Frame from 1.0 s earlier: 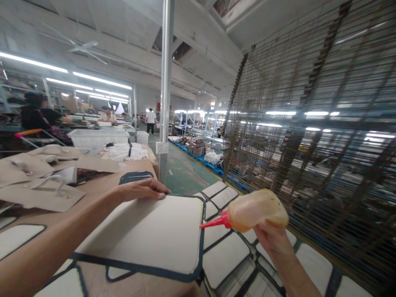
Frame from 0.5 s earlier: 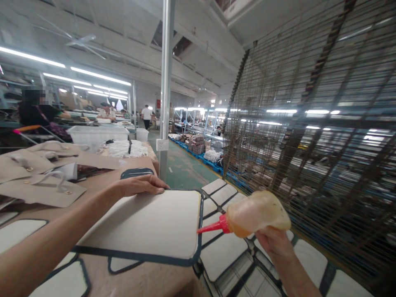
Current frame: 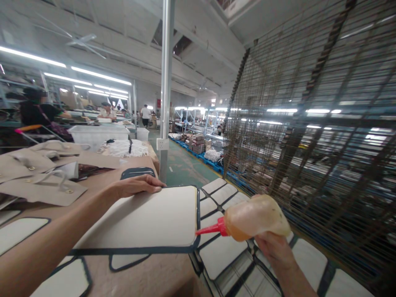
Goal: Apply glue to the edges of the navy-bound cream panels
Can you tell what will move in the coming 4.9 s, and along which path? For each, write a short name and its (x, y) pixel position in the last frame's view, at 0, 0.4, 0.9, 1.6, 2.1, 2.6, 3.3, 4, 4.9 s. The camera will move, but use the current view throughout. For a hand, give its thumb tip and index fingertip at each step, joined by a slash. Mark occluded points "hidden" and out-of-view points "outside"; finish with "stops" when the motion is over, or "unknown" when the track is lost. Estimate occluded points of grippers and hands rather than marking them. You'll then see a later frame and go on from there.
glue squeeze bottle with red nozzle: (252, 219) (253, 219) (252, 211) (247, 213) (242, 215) (236, 219) (225, 235) (264, 207) (241, 248)
navy-bound cream panel: (144, 219) (141, 223) (151, 225) (162, 229) (164, 229) (166, 229) (170, 217) (165, 227) (176, 229)
left hand: (161, 191)/(166, 193) (160, 191)/(167, 190) (166, 192)/(172, 191) (175, 193)/(177, 191) (176, 192)/(176, 192) (176, 188)/(174, 191) (176, 183)/(174, 184) (173, 192)/(173, 191) (183, 195)/(181, 192)
right hand: (253, 230)/(258, 203) (254, 227)/(259, 206) (254, 216)/(261, 205) (248, 216)/(256, 205) (244, 218)/(249, 208) (237, 223)/(242, 210) (227, 242)/(235, 222) (267, 210)/(270, 200) (254, 253)/(250, 230)

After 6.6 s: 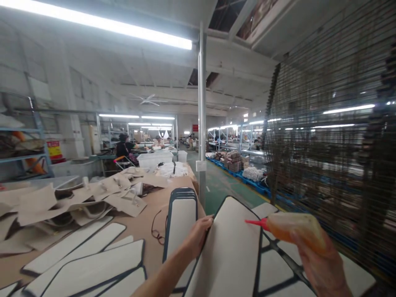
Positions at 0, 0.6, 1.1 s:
navy-bound cream panel: (229, 256) (228, 244) (232, 253)
left hand: (218, 228)/(224, 223) (217, 231)/(223, 215) (229, 225)/(234, 211)

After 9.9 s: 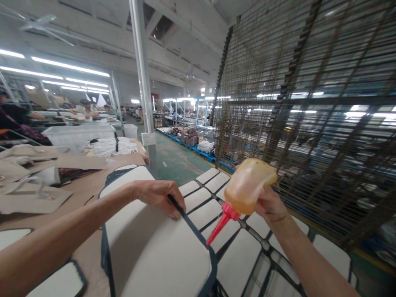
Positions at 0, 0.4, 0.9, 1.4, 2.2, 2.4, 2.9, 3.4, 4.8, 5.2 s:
glue squeeze bottle with red nozzle: (247, 186) (232, 186) (227, 186) (227, 187) (234, 191) (239, 191) (239, 198) (234, 201) (230, 207) (234, 206)
navy-bound cream panel: (155, 247) (151, 246) (149, 245) (146, 249) (140, 245) (136, 242) (131, 246) (126, 248) (122, 234) (123, 236)
left hand: (182, 224)/(184, 223) (175, 221)/(177, 220) (173, 219)/(176, 220) (171, 220)/(171, 223) (164, 213)/(163, 216) (162, 209)/(156, 214) (160, 209)/(148, 213) (157, 205)/(149, 211) (150, 196)/(146, 204) (150, 194)/(145, 202)
right hand: (256, 190)/(245, 171) (240, 183)/(235, 178) (233, 182)/(230, 176) (232, 185)/(230, 178) (238, 191)/(235, 183) (243, 191)/(242, 184) (241, 197)/(243, 190) (237, 201)/(238, 192) (232, 208)/(235, 191) (234, 206)/(239, 194)

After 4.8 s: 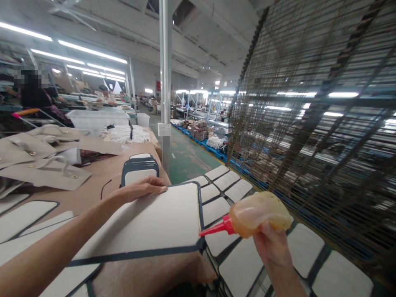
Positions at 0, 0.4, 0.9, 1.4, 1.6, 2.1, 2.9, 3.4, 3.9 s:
glue squeeze bottle with red nozzle: (257, 214) (261, 214) (261, 212) (253, 205) (249, 204) (241, 203) (242, 205) (246, 209) (247, 213)
navy-bound cream panel: (141, 224) (141, 226) (155, 225) (163, 225) (162, 225) (160, 229) (166, 229) (172, 225) (175, 217)
left hand: (169, 190)/(163, 197) (168, 188)/(162, 194) (169, 190)/(164, 195) (169, 191)/(168, 198) (167, 192)/(167, 199) (167, 191)/(166, 198) (174, 184)/(178, 188) (179, 179)/(180, 185) (180, 175)/(180, 180)
right hand: (262, 217)/(261, 197) (264, 215)/(266, 202) (264, 212)/(269, 205) (256, 205)/(260, 199) (252, 203)/(256, 198) (243, 203)/(247, 197) (245, 206)/(248, 198) (250, 211)/(253, 200) (251, 216)/(253, 203)

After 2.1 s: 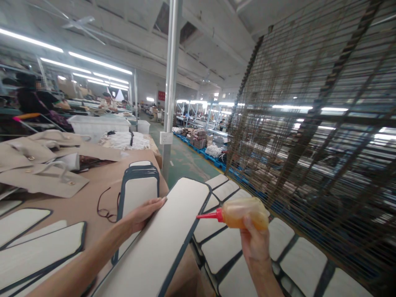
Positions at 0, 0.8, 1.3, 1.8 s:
glue squeeze bottle with red nozzle: (243, 214) (244, 216) (249, 221) (250, 225)
navy-bound cream panel: (161, 241) (166, 241) (173, 237) (176, 228)
left hand: (169, 200)/(167, 208) (176, 193)/(179, 198) (181, 188)/(182, 194) (182, 183)/(181, 189)
right hand: (246, 214)/(250, 208) (248, 218)/(250, 209) (254, 222)/(256, 211) (254, 228)/(255, 215)

